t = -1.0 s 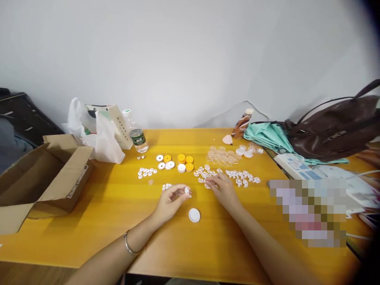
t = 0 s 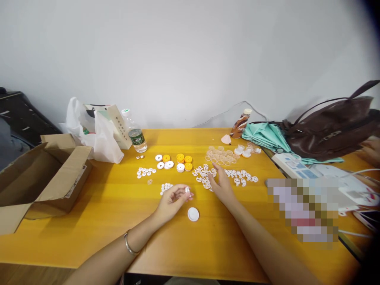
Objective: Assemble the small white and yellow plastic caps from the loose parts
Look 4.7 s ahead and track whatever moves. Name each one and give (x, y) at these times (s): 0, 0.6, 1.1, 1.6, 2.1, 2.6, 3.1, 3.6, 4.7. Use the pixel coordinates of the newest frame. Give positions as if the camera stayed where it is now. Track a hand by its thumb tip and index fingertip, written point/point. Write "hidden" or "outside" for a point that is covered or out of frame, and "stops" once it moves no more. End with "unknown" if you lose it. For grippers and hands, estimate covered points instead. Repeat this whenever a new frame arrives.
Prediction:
small white perforated wheel: (188, 190) (190, 194) (192, 196) (192, 200) (195, 201) (190, 194) (190, 195) (182, 186) (193, 195)
small white perforated wheel: hidden hidden hidden hidden hidden (193, 197) (192, 197) (200, 180) hidden
left hand: (189, 194)/(190, 190) (190, 194)/(193, 198) (191, 195)/(193, 200) (191, 195)/(193, 204) (191, 197)/(190, 206) (188, 192)/(188, 201) (190, 192)/(187, 202) (181, 183)/(181, 193) (191, 194)/(191, 206)
right hand: (209, 173)/(211, 161) (194, 198)/(189, 188) (195, 198)/(190, 194) (193, 205)/(192, 199) (198, 196)/(195, 200) (198, 193)/(195, 191) (191, 201)/(194, 203) (201, 184)/(201, 185) (193, 195)/(195, 196)

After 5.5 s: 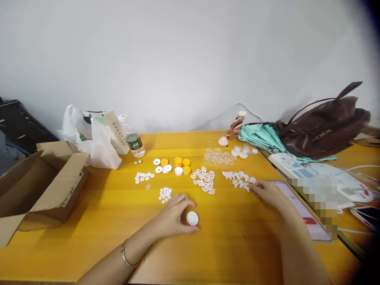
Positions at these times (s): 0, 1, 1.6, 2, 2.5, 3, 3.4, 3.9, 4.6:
large white round cap: (192, 218) (192, 215) (176, 182) (178, 169) stops
left hand: (196, 230)/(196, 209) (196, 222)/(195, 214) (177, 185)/(178, 177) (178, 172)/(179, 164) (183, 194)/(184, 190) (191, 216)/(192, 215) (194, 216)/(192, 215) (192, 215)/(191, 215) (192, 215)/(194, 217)
right hand: (247, 185)/(253, 192) (193, 221)/(197, 215) (195, 221)/(196, 213) (196, 221)/(195, 210) (194, 220)/(196, 210) (196, 221)/(193, 211) (194, 219)/(195, 212) (192, 221)/(194, 212) (191, 223)/(193, 213)

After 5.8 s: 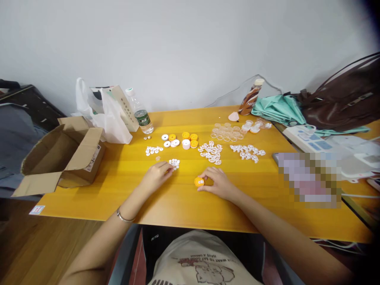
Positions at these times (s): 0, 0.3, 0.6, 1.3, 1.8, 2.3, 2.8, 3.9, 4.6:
left hand: (173, 170)/(174, 171) (171, 168)/(170, 170) (186, 180)/(187, 175) (201, 184)/(202, 181) (204, 184)/(201, 182) (203, 181)/(199, 180) (170, 167)/(170, 168) (200, 182)/(197, 180) (198, 185)/(197, 182)

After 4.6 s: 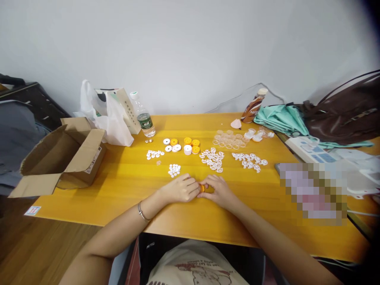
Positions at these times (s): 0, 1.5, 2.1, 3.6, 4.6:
yellow round cap: (202, 188) (200, 186) (199, 185) (198, 185) (187, 168)
left hand: (199, 192)/(197, 189) (198, 183)/(197, 184) (195, 176)/(192, 177) (174, 165)/(172, 168) (187, 172)/(186, 165)
right hand: (197, 195)/(200, 187) (197, 191)/(199, 185) (197, 191)/(199, 185) (198, 190)/(199, 184) (200, 195)/(201, 179)

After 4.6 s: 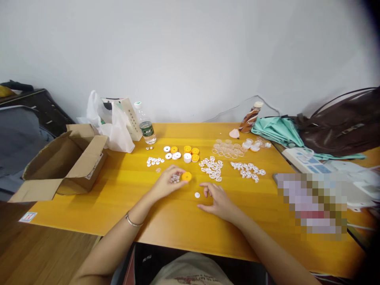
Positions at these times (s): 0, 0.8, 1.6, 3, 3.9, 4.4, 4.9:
yellow round cap: (186, 177) (171, 155) stops
small white disc: (197, 195) (197, 195) (197, 195) (159, 160) hidden hidden hidden
left hand: (186, 180)/(186, 173) (173, 157)/(168, 157) (197, 201)/(198, 194) (167, 158)/(168, 158) (159, 163)/(161, 162) (160, 161)/(162, 163) (183, 175)/(185, 170)

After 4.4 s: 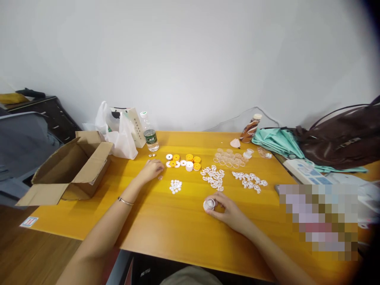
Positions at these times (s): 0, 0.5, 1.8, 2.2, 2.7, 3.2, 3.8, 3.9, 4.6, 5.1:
clear cap with white insert: (209, 205) (205, 205) (200, 204) (200, 201) (198, 200) (198, 202) (198, 202) (198, 202) (198, 204) (197, 207)
left hand: (162, 169)/(164, 171) (184, 184)/(187, 179) (201, 207)/(201, 203) (203, 219)/(200, 197) (197, 208)/(196, 201) (198, 207)/(196, 200) (199, 209)/(197, 202) (199, 210)/(197, 201) (201, 213)/(198, 205) (199, 210)/(196, 204)
right hand: (207, 209)/(206, 203) (203, 211)/(201, 203) (199, 211)/(197, 205) (201, 212)/(199, 196) (197, 202)/(199, 198) (195, 204)/(196, 196) (197, 204)/(199, 201) (196, 206)/(198, 200) (194, 205)/(200, 201) (199, 207)/(197, 208)

